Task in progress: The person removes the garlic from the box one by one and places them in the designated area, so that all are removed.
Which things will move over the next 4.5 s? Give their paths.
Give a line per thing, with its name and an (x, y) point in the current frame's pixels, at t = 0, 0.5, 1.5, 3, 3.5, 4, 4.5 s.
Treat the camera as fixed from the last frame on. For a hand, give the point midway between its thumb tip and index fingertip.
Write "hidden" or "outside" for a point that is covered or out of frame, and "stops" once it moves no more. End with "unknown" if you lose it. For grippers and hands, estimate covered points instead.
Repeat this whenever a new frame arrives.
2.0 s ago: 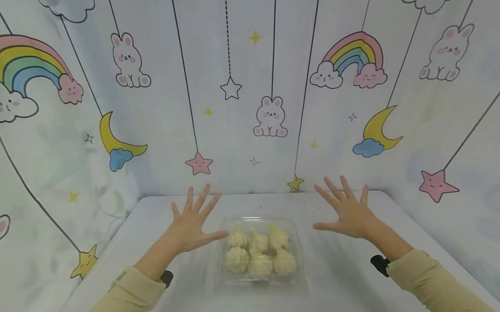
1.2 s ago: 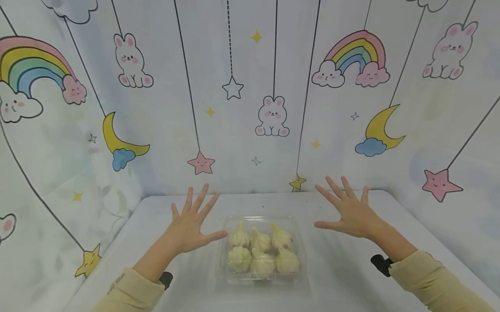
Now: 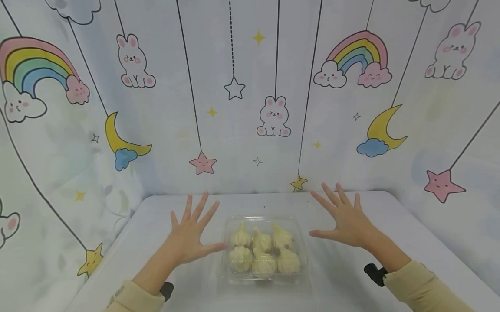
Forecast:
right hand: (313, 213) (310, 219) (302, 231) (289, 252) stops

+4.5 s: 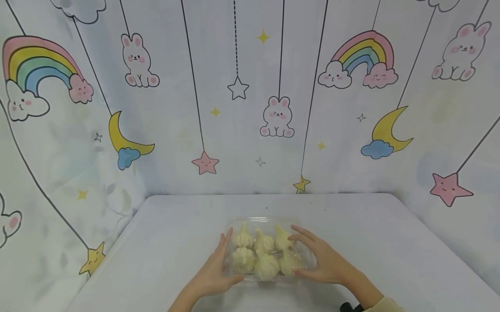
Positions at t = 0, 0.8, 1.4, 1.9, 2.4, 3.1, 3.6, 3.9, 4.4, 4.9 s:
clear plastic clamshell box: (267, 250) (268, 249) (267, 249) (267, 249) (267, 248) (266, 244) (267, 241) stops
left hand: (239, 252) (235, 253) (234, 257) (232, 255) (228, 253) (238, 253) stops
right hand: (292, 256) (295, 252) (294, 250) (293, 250) (295, 242) (301, 211) (308, 201) (309, 198) (300, 198) (297, 200)

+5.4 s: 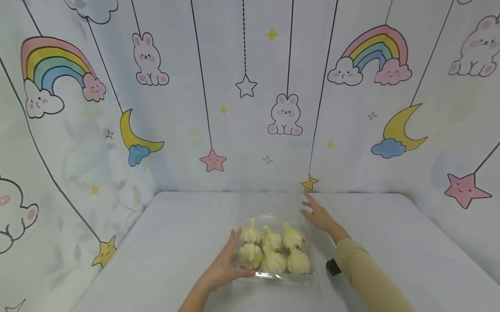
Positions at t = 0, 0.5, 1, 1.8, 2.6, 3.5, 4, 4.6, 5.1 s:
right hand: (305, 202) (304, 203) (304, 204) (282, 212) (253, 218) (243, 222) (240, 228) stops

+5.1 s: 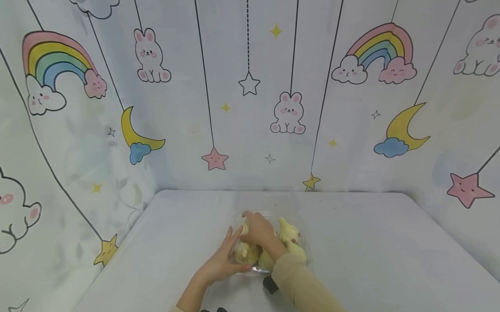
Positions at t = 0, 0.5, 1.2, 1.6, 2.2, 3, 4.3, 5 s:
garlic bulb: (248, 229) (249, 224) (253, 221) (261, 219) (274, 216) (292, 213) (320, 211) (328, 218)
right hand: (243, 229) (243, 219) (251, 215) (260, 214) (275, 212) (294, 209) (324, 207) (334, 215)

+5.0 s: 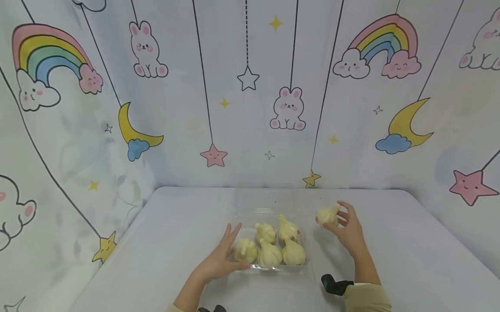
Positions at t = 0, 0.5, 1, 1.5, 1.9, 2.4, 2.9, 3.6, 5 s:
garlic bulb: (327, 217) (326, 226) stops
right hand: (334, 213) (333, 222) (330, 223) (329, 221) (331, 219) (331, 213) (322, 209) (296, 211) (262, 222)

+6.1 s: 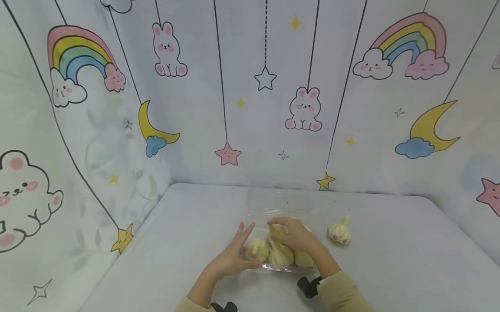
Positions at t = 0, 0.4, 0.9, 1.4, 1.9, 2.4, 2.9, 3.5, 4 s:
garlic bulb: (277, 232) (276, 231) (273, 229) (271, 229) (271, 226) (276, 223) (285, 222) (300, 222) (317, 220)
right hand: (270, 230) (267, 229) (262, 229) (260, 229) (265, 226) (272, 220) (281, 218) (298, 217) (316, 214)

